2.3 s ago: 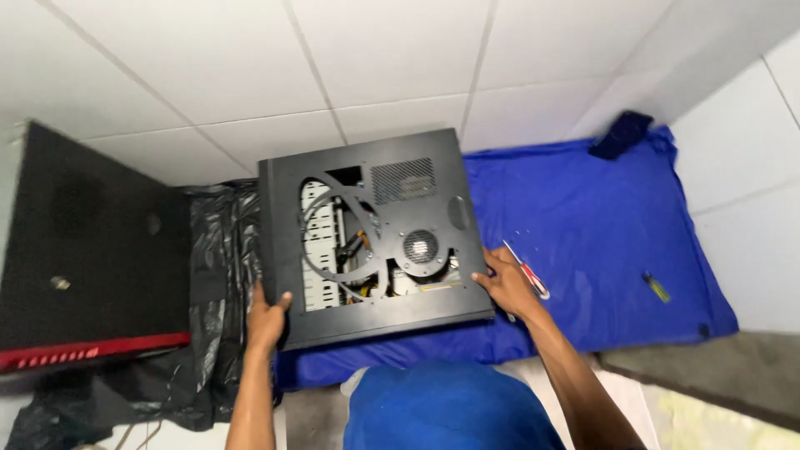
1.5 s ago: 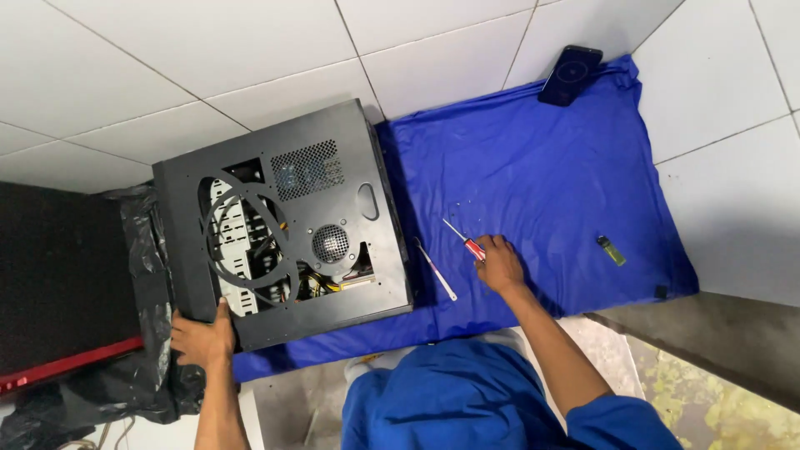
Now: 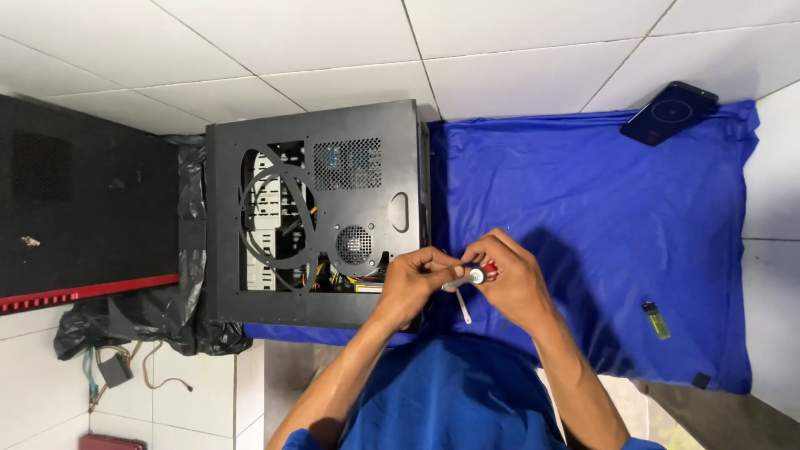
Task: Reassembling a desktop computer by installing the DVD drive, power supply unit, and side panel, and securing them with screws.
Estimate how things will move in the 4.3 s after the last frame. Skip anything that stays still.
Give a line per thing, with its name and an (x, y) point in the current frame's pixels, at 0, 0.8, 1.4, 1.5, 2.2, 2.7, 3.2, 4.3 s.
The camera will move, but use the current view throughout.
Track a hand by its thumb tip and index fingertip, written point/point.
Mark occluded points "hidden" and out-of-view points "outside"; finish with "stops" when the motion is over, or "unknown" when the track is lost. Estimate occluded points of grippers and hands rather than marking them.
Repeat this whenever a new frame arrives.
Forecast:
screwdriver with red and white handle: (478, 274) (470, 232) (471, 230) (471, 229) (473, 227) (483, 204) (502, 146) (479, 129)
small metal screw: hidden (417, 215) (415, 216) (415, 216) (419, 217) (431, 189) (451, 133) (430, 132)
left hand: (459, 273)/(458, 265) (414, 220)/(415, 208) (412, 219)/(416, 209) (413, 218)/(417, 207) (417, 218)/(419, 205) (427, 188)/(422, 159) (438, 152)/(431, 101) (429, 162)/(421, 108)
right hand: (456, 271)/(462, 260) (483, 250)/(475, 227) (487, 246)/(476, 226) (488, 244)/(476, 226) (488, 242)/(477, 226) (492, 221)/(486, 201) (510, 166)/(505, 144) (490, 148)/(488, 130)

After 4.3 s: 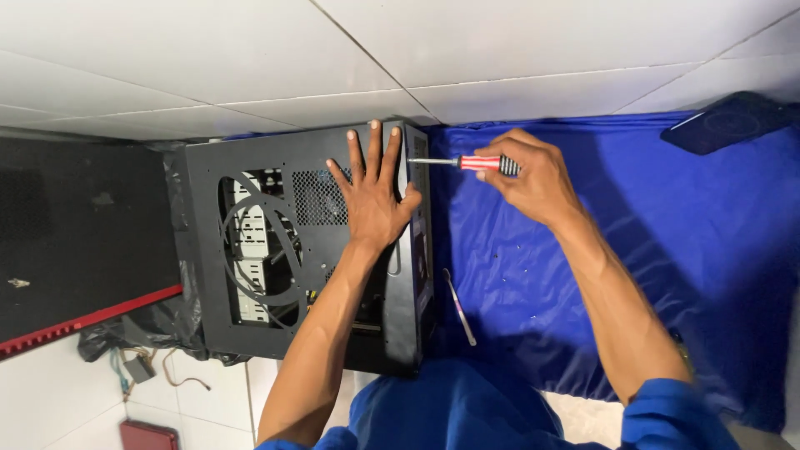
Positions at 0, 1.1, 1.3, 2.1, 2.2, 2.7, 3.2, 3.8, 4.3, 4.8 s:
screwdriver with red and white handle: (465, 162) (456, 143) (456, 139) (448, 137) (452, 138) (452, 137) (446, 134) (448, 141) (443, 146) (512, 230)
left hand: (412, 189)/(398, 129) (412, 330)/(382, 275) (409, 330)/(381, 276) (417, 325)/(381, 272) (419, 327)/(384, 273) (419, 326)/(384, 271) (420, 326)/(384, 271) (414, 332)/(384, 270) (413, 334)/(381, 274) (243, 314)/(184, 312)
right hand: (480, 176)/(477, 157) (478, 161)/(475, 133) (478, 140)/(474, 131) (470, 147)/(468, 125) (474, 145)/(471, 130) (472, 145)/(471, 124) (473, 140)/(464, 121) (472, 151)/(463, 129) (463, 156)/(455, 140) (520, 247)/(526, 226)

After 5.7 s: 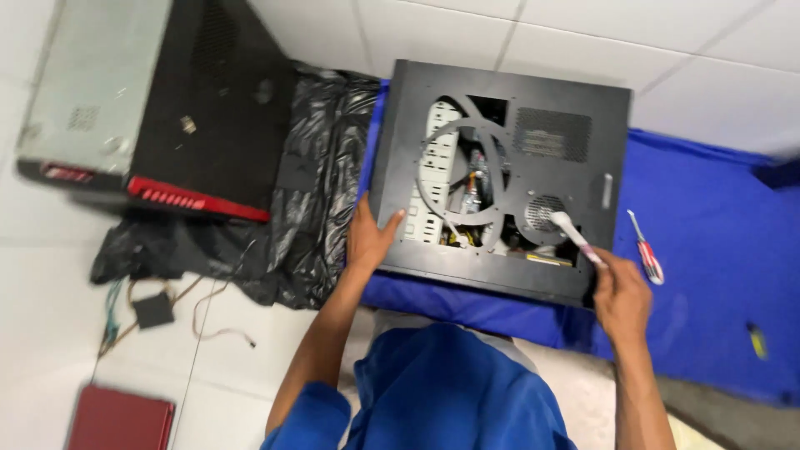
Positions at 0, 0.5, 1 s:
white and pink toothbrush: (580, 241) (545, 248) (554, 212)
left hand: (401, 215)/(365, 194) (405, 202)/(375, 184) (436, 201)/(417, 161)
right hand: (605, 271)/(597, 251) (568, 277)/(554, 259) (550, 248)/(550, 229)

